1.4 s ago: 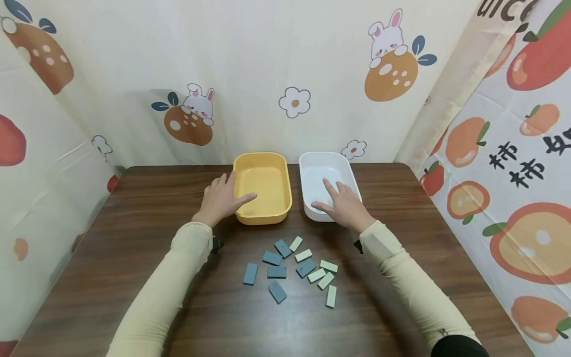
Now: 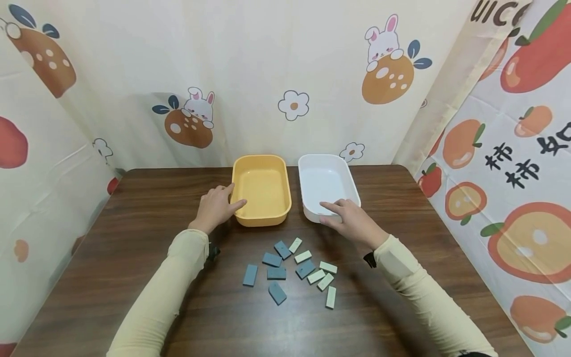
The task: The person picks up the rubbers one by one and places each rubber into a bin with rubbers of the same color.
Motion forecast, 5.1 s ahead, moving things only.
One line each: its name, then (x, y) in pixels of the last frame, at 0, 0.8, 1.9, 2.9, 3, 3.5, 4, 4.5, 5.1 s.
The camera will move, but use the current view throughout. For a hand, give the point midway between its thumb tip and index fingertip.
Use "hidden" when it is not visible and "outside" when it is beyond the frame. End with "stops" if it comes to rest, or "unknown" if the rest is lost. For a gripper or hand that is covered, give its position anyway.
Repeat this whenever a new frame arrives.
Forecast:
pale green eraser: (328, 267) (328, 267) (328, 267) (328, 265) (328, 264) (329, 259) (329, 253) (331, 244) (333, 232)
right hand: (321, 213) (321, 234) (325, 268) (326, 267) (326, 267) (327, 263) (329, 255) (332, 246) (333, 234)

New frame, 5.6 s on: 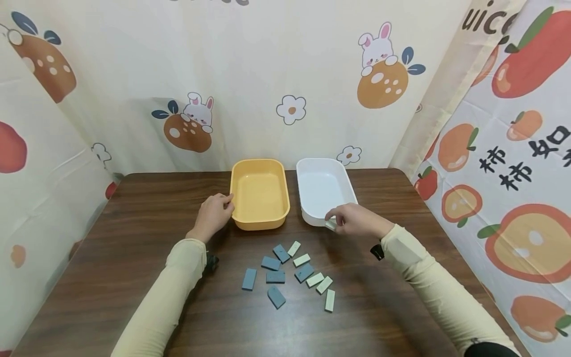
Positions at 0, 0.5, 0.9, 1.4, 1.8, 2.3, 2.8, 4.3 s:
pale green eraser: (331, 225) (331, 217) (330, 214) (330, 209) (328, 205) (323, 205) (317, 204) (310, 208)
right hand: (332, 227) (332, 219) (331, 214) (330, 210) (329, 206) (322, 205) (317, 206) (312, 202)

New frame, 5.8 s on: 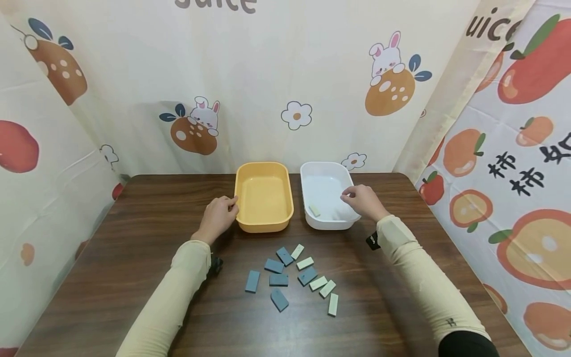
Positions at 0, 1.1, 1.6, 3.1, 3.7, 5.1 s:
left hand: (235, 201) (235, 201) (236, 201) (233, 206) (231, 217) (239, 235)
right hand: (343, 197) (363, 203) (363, 206) (361, 210) (364, 213) (365, 214)

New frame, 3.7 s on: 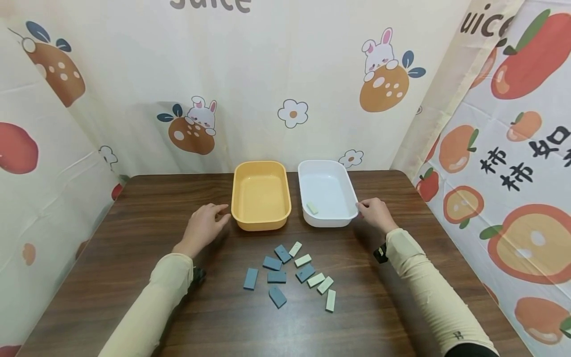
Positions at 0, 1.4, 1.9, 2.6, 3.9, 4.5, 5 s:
left hand: (227, 212) (235, 229) (239, 234) (245, 244) (253, 266) (255, 274) (254, 278)

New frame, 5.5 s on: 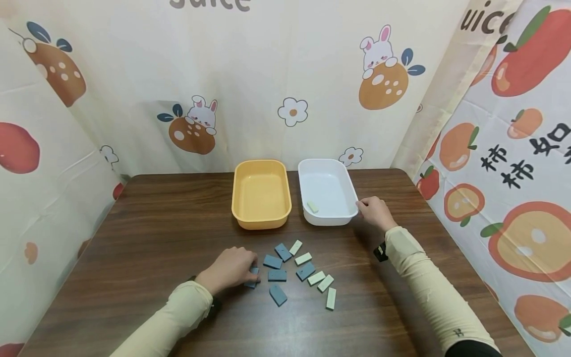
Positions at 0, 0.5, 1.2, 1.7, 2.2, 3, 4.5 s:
blue-gray eraser: (252, 277) (253, 272) (250, 263) (249, 256) (248, 247) (247, 226) (254, 205)
left hand: (256, 277) (254, 277) (252, 267) (252, 261) (252, 251) (252, 229) (257, 206)

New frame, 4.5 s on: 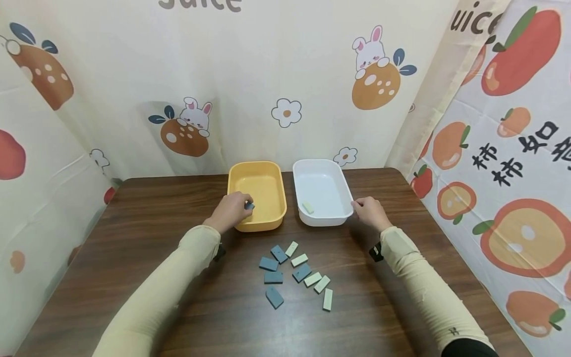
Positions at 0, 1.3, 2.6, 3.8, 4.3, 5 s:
left hand: (251, 208) (247, 209) (244, 200) (231, 203) stops

